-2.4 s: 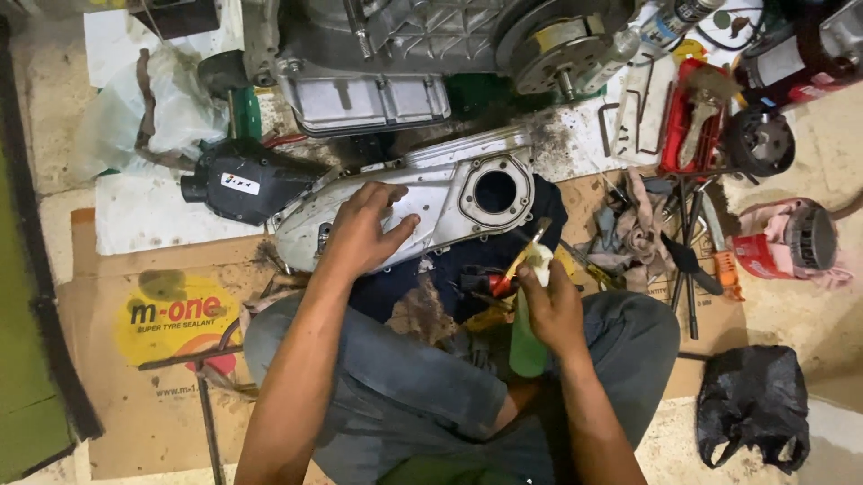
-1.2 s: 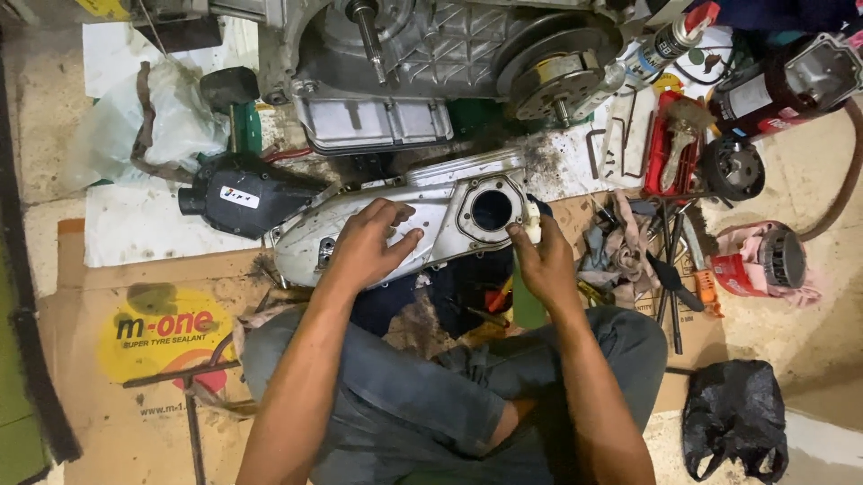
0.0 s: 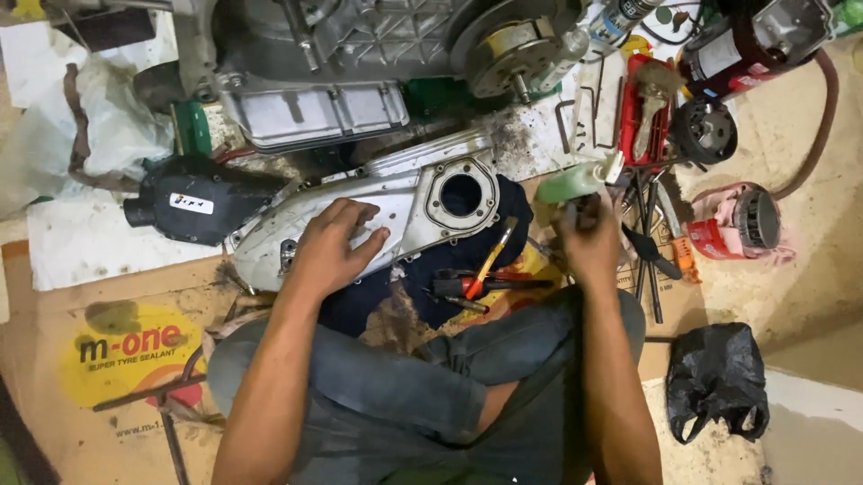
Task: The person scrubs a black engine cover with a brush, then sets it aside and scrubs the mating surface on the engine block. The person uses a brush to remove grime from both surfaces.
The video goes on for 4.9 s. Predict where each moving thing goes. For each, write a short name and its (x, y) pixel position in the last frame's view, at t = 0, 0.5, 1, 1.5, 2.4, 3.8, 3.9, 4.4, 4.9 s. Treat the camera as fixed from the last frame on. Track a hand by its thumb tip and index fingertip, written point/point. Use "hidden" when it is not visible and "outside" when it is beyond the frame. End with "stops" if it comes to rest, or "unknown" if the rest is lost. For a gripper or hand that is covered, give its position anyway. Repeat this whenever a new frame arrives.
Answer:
paintbrush with yellow-orange handle: (492, 256) (501, 241) (473, 175) (470, 167) (461, 196) (488, 223) (494, 212) (495, 213) (488, 172)
left hand: (382, 230)/(374, 215) (392, 263)/(364, 194) (380, 272)/(366, 194) stops
right hand: (563, 206)/(579, 201) (492, 263)/(491, 237) (459, 200)/(463, 185) (466, 186)/(473, 169) (456, 218)/(454, 209) (484, 237)/(481, 231) (494, 229)/(494, 220) (487, 228)/(496, 216) (489, 198)/(489, 185)

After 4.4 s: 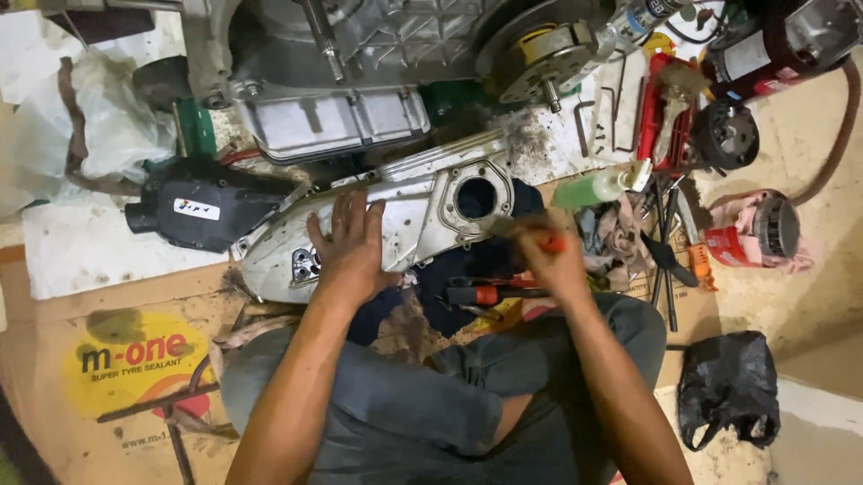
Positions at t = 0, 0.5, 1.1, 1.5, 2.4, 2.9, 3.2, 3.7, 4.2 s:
paintbrush with yellow-orange handle: (530, 236) (528, 193) (495, 211) (504, 192) (518, 153) (479, 206) (483, 212) (473, 246) (484, 264)
right hand: (508, 239)/(517, 226) (511, 208)/(510, 194) (494, 196)/(495, 196) (480, 192)/(484, 188) (500, 154)/(504, 157) (458, 197)/(465, 197) (465, 213)/(466, 199) (443, 256)/(442, 248) (460, 263)/(462, 252)

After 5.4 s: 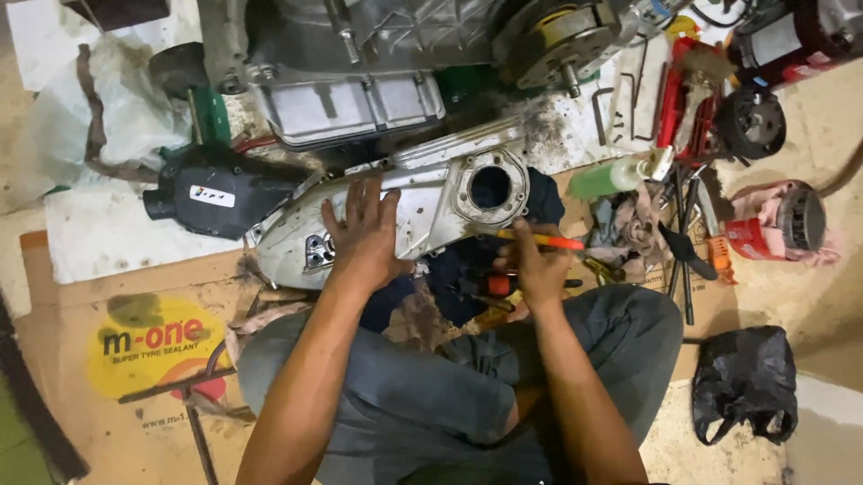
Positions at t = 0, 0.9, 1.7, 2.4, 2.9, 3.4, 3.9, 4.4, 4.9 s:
paintbrush with yellow-orange handle: (533, 238) (489, 238) (511, 214) (527, 187) (515, 178) (551, 169) (520, 179) (469, 177) (553, 165)
right hand: (518, 220)/(521, 230) (477, 229)/(483, 230) (483, 221)/(486, 200) (503, 190)/(504, 181) (485, 169)/(493, 162) (534, 155)/(545, 155) (508, 171)/(506, 164) (455, 170)/(464, 164) (537, 153)/(543, 144)

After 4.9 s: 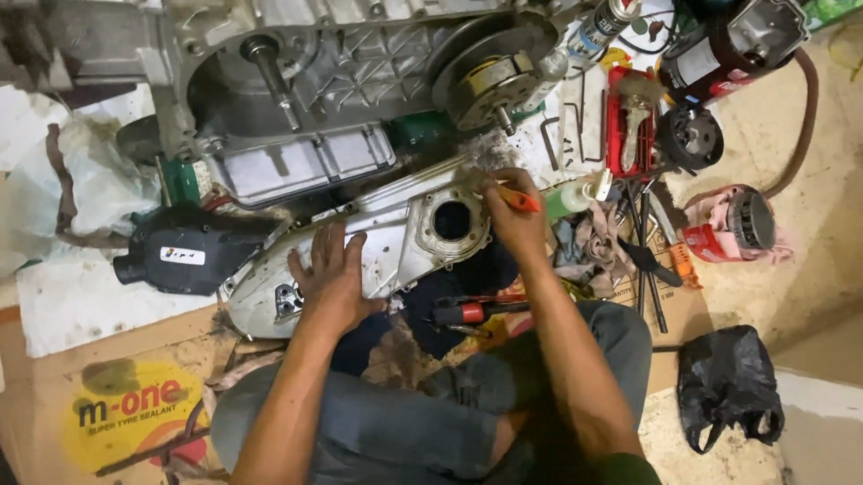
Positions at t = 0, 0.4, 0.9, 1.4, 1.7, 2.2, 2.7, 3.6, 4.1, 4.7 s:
paintbrush with yellow-orange handle: (506, 195) (525, 214) (508, 205) (518, 208) (519, 247) (499, 279) (485, 287) (494, 260) stops
small wire brush: hidden (485, 298) (485, 298) (485, 298) (485, 298) hidden hidden hidden (467, 322) (501, 249)
black round brush with red collar: (475, 311) (475, 311) (475, 311) (475, 311) (475, 311) (475, 311) (475, 311) (474, 320) (475, 347) (466, 312)
left hand: (382, 304)/(361, 236) (384, 308)/(364, 237) (386, 306)/(366, 235) (387, 306)/(366, 235) (391, 305)/(366, 235) (389, 305)/(366, 236) (389, 307)/(366, 237) (387, 306)/(366, 238) (387, 306)/(366, 236) (434, 272)/(437, 247)
right hand: (487, 187)/(492, 177) (509, 218)/(509, 205) (496, 199)/(500, 186) (508, 203)/(506, 192) (507, 244)/(504, 235) (481, 271)/(485, 269) (472, 283)/(476, 270) (497, 322)/(499, 312) (479, 333)/(478, 316) (517, 272)/(511, 265)

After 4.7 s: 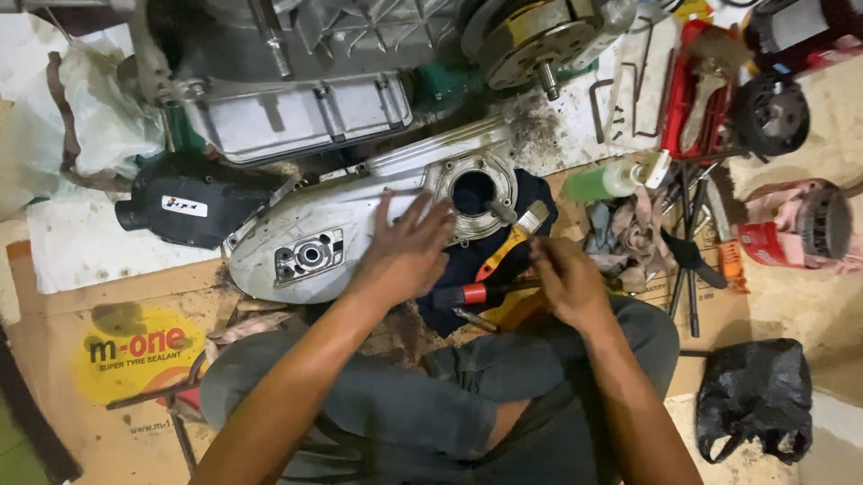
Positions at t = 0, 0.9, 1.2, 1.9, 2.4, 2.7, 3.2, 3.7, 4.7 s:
small wire brush: (523, 230) (503, 218) (502, 225) (526, 204) (513, 228) (490, 228) (492, 235) (489, 235) (471, 232)
left hand: (444, 251)/(451, 223) (462, 268)/(479, 228) (469, 239)/(474, 213) (485, 208)/(482, 193) (467, 215)/(470, 187) (450, 220)/(463, 189) (432, 219)/(451, 191) (426, 214)/(455, 191) (425, 229)/(456, 190)
right hand: (538, 258)/(532, 248) (512, 242)/(513, 241) (509, 250)/(510, 251) (537, 222)/(530, 224) (511, 246)/(509, 243) (498, 252)/(496, 250) (510, 254)/(511, 256) (499, 246)/(506, 254) (483, 249)/(491, 255)

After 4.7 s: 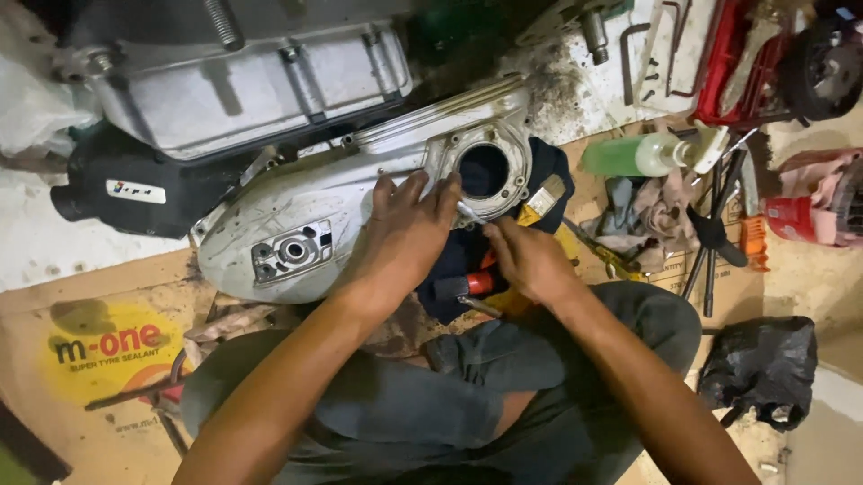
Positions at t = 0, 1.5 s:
small wire brush: (476, 220) (536, 149)
left hand: (425, 222)/(462, 178) (435, 241)/(453, 189)
right hand: (489, 237)/(497, 241) (541, 159)/(553, 157)

